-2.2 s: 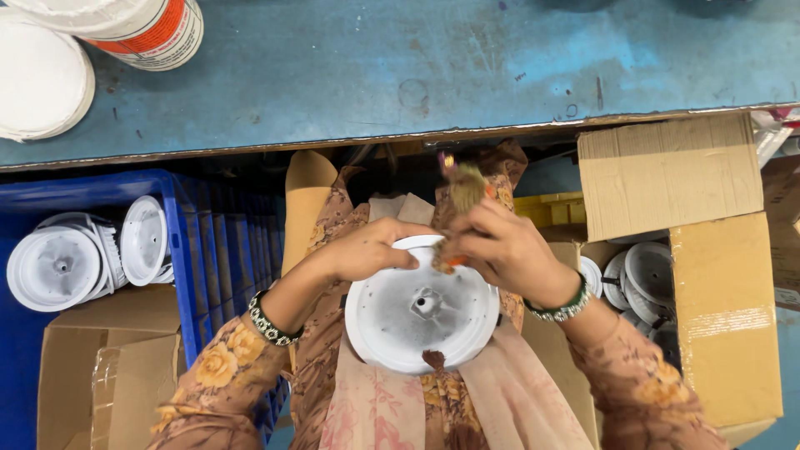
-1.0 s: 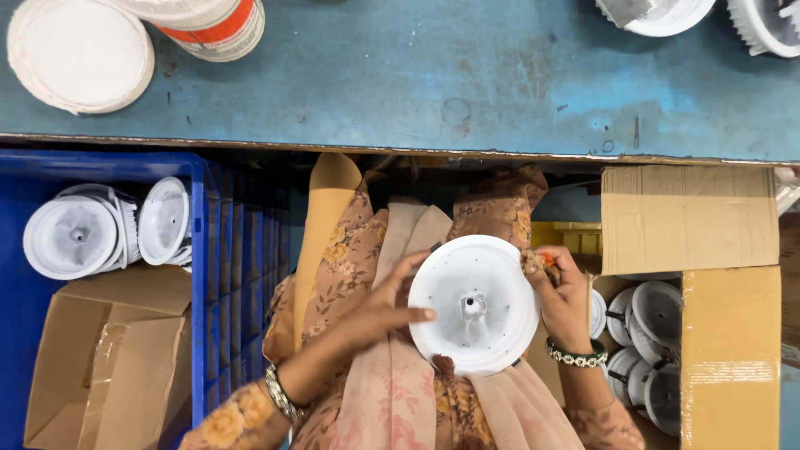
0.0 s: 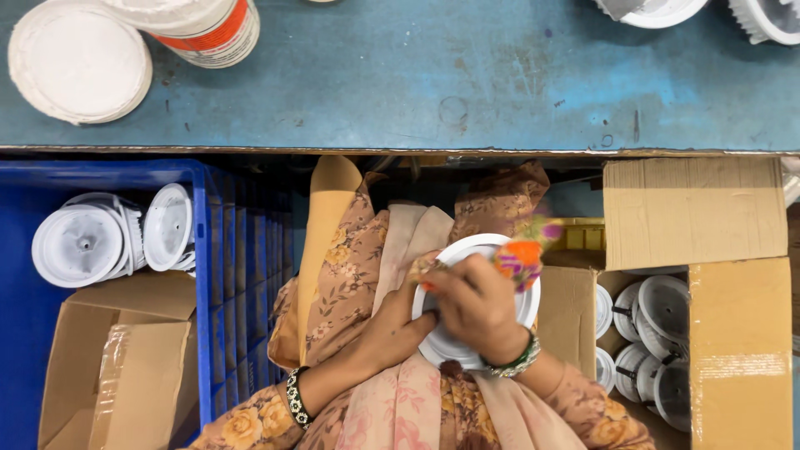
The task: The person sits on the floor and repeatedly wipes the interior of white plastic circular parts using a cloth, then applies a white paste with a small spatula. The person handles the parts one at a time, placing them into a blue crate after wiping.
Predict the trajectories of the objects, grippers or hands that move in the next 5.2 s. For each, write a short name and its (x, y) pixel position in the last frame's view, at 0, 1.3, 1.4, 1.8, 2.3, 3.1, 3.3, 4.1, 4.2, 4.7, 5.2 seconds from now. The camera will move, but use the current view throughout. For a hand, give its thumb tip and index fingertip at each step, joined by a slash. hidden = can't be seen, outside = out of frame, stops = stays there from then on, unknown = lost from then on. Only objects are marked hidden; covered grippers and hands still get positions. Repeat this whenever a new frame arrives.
white round plastic housing: (475, 302) (433, 236) (437, 237) (462, 237) (453, 235) (443, 226) (423, 212) (430, 207) (429, 208) (464, 234) (461, 230)
colorful patterned wiping cloth: (515, 257) (501, 306) (502, 306) (518, 305) (529, 290) (521, 277) (519, 273) (517, 282) (515, 287) (502, 328) (517, 322)
left hand: (436, 317)/(434, 254) (376, 244)/(374, 210) (354, 234)/(372, 199) (355, 226)/(395, 202) (405, 251)/(417, 241) (401, 285)/(401, 270) (396, 276)/(394, 264) (383, 242)/(399, 224) (381, 242)/(401, 225) (365, 239)/(404, 210) (390, 239)/(415, 215)
right hand: (454, 268)/(448, 259) (526, 259)/(491, 253) (530, 258)/(493, 260) (550, 249)/(510, 249) (561, 244)/(523, 237) (500, 267)/(509, 253) (525, 259)/(527, 246) (525, 256)/(523, 243) (521, 257)/(517, 242) (505, 265)/(492, 254) (513, 255)/(504, 245)

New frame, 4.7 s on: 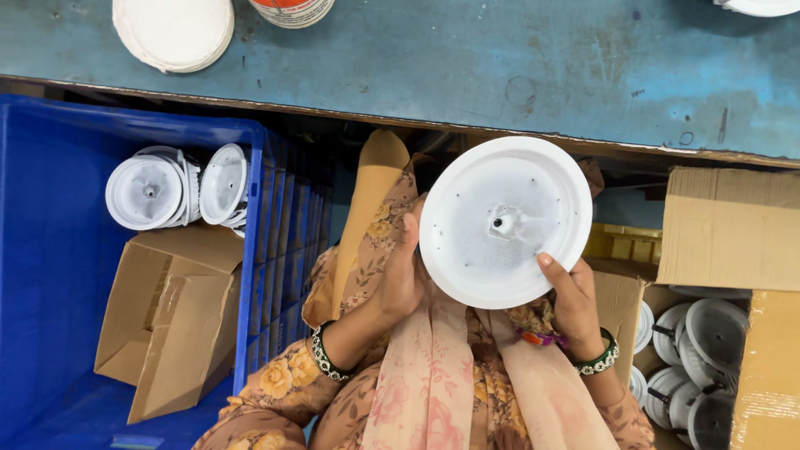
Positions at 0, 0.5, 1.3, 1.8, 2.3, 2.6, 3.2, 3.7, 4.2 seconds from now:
white round plastic housing: (505, 222) (502, 218) outside hidden hidden hidden hidden hidden hidden
white round plastic housing: (642, 326) (642, 326) (642, 326) (642, 326) (642, 326) (642, 326) (654, 315) (717, 328) (558, 244)
colorful patterned wiping cloth: (535, 323) (550, 318) outside outside (597, 370) (597, 363) (614, 341) (676, 403) (627, 278)
left hand: (406, 217)/(446, 193) (430, 220)/(456, 199) (565, 117)/(552, 54) (549, 127)/(530, 65) (692, 173)/(754, 131) (689, 163)/(766, 134) (689, 158)/(777, 131) (673, 262)/(683, 216) (490, 233)/(498, 209)
right hand: (545, 258)/(531, 246) (554, 249)/(544, 238) outside outside (599, 360)/(610, 362) (598, 346)/(596, 360) (623, 343)/(616, 347) (700, 362)/(718, 343) (670, 224)/(642, 211)

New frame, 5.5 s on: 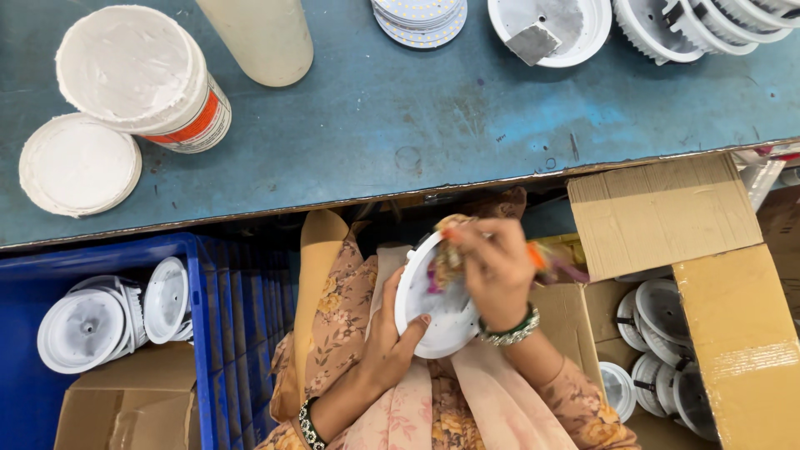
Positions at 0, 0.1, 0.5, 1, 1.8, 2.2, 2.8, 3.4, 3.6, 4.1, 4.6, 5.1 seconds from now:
white round plastic housing: (440, 295) (447, 294) (411, 260) (380, 233) (382, 227) (388, 231) (386, 231) (387, 228) (393, 226) (401, 228) (404, 226) (405, 235)
colorful patterned wiping cloth: (452, 259) (436, 269) (454, 262) (423, 301) (438, 313) (437, 298) (443, 288) (472, 256) (477, 253) (494, 293) (501, 303) (459, 315)
left hand: (421, 320)/(408, 266) (421, 320)/(407, 268) (387, 296)/(372, 257) (369, 287)/(361, 266) (378, 286)/(366, 269) (381, 291)/(374, 271) (388, 300)/(386, 282) (387, 292)/(383, 277) (392, 294)/(395, 280) (391, 292)/(391, 275) (393, 291)/(387, 270) (395, 291)/(393, 279)
right hand: (466, 244)/(451, 230) (453, 252)/(439, 239) (484, 250)/(477, 237) (446, 287)/(434, 279) (464, 292)/(463, 279) (446, 290)/(444, 290) (432, 293)/(438, 287) (454, 283)/(443, 278) (464, 243)/(467, 248) (505, 238)/(491, 246) (512, 247)/(491, 247) (489, 268)/(463, 259)

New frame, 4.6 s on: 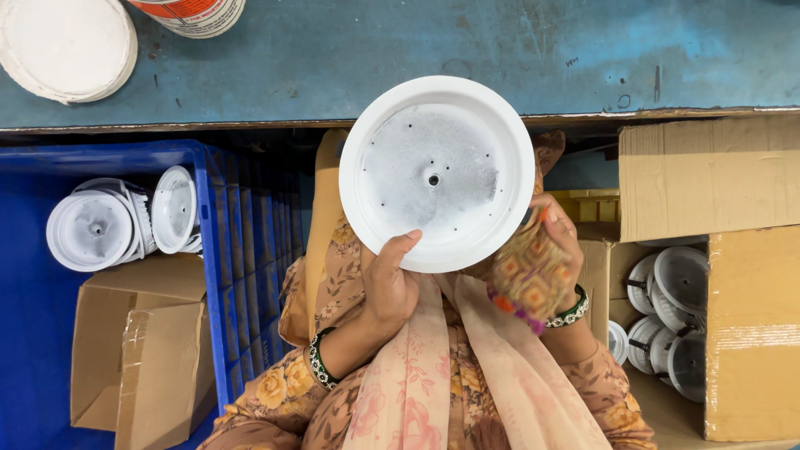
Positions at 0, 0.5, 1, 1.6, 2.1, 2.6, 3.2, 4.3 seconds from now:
white round plastic housing: (436, 175) (436, 186) (445, 199) (448, 254) (451, 253) (427, 210) (430, 230) (267, 279)
colorful patterned wiping cloth: (529, 271) (481, 278) (474, 289) (528, 223) (505, 214) (489, 274) (530, 252) (502, 212)
left hand: (412, 245)/(409, 222) (414, 245)/(415, 232) (420, 254)/(424, 235) (412, 214)/(421, 181) (415, 227)/(420, 197) (384, 208)/(374, 171) (381, 222)/(376, 187) (222, 270)/(240, 248)
right hand: (553, 212)/(527, 210) (523, 233)/(492, 219) (537, 240)/(502, 219) (553, 182)/(520, 184) (511, 219)/(507, 209) (488, 253)/(483, 250) (553, 249)/(553, 242) (522, 171)/(520, 169)

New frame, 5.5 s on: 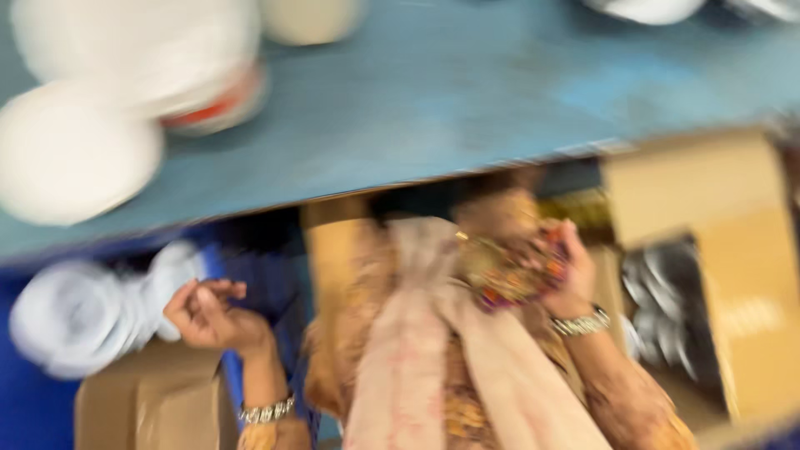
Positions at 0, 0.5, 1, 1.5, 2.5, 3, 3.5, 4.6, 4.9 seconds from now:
white round plastic housing: (657, 333) (657, 333) (661, 322) (660, 316) (638, 323) (661, 302) (501, 269) (478, 261) (472, 266)
colorful patterned wiping cloth: (515, 266) (652, 332) (617, 322) (613, 317) (694, 333) (729, 357) (578, 224) (639, 223) (584, 264)
left hand: (199, 289)/(192, 282) (639, 191)/(650, 173) (635, 165)/(650, 145) (635, 177)/(646, 148) (620, 193)/(651, 154) (663, 286)/(677, 224) (485, 287)/(477, 249) (462, 252)/(465, 244) (470, 249)/(472, 241)
right hand: (572, 227)/(552, 230) (674, 314)/(678, 315) (609, 308)/(610, 304) (614, 306)/(622, 314) (653, 303)/(654, 306) (713, 305)/(716, 300) (610, 210)/(616, 192) (594, 242)/(584, 230) (579, 270)/(578, 263)

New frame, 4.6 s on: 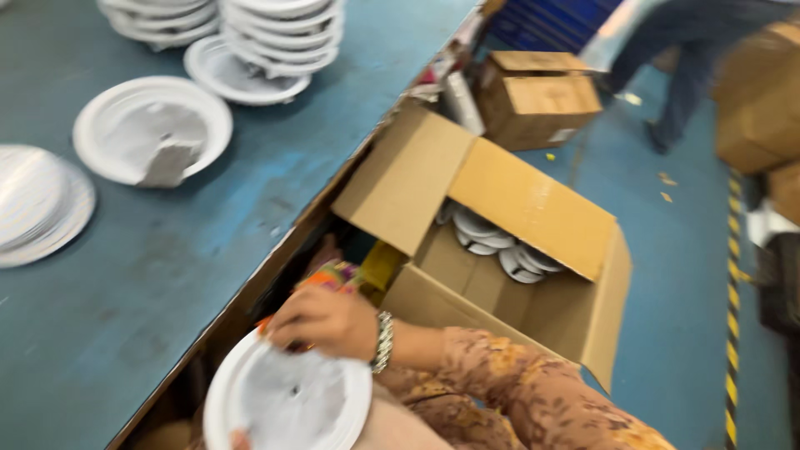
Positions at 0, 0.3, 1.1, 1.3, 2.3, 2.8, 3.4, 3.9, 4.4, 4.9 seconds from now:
white round plastic housing: (290, 394) (284, 406) (331, 405) (298, 404) (259, 409) (236, 410) (264, 412) (277, 430) (207, 394) (152, 417)
colorful patterned wiping cloth: (319, 290) (319, 348) (329, 315) (351, 282) (315, 360) (317, 393) (313, 351) (308, 357) (328, 413) outside
left hand: (261, 406)/(273, 387) (264, 399)/(275, 380) (267, 431)/(276, 401) outside/(249, 423) outside/(211, 434) outside/(190, 435) outside/(224, 436) outside/(220, 402) outside/(185, 427) outside
right hand: (305, 329)/(275, 337) (326, 352)/(307, 356) (335, 304)/(315, 306) (356, 265)/(331, 243) (323, 347)/(301, 352) (321, 372)/(300, 373) (313, 329)/(290, 335) (293, 339)/(281, 338) (324, 370)/(315, 372) (364, 420)/(345, 443)

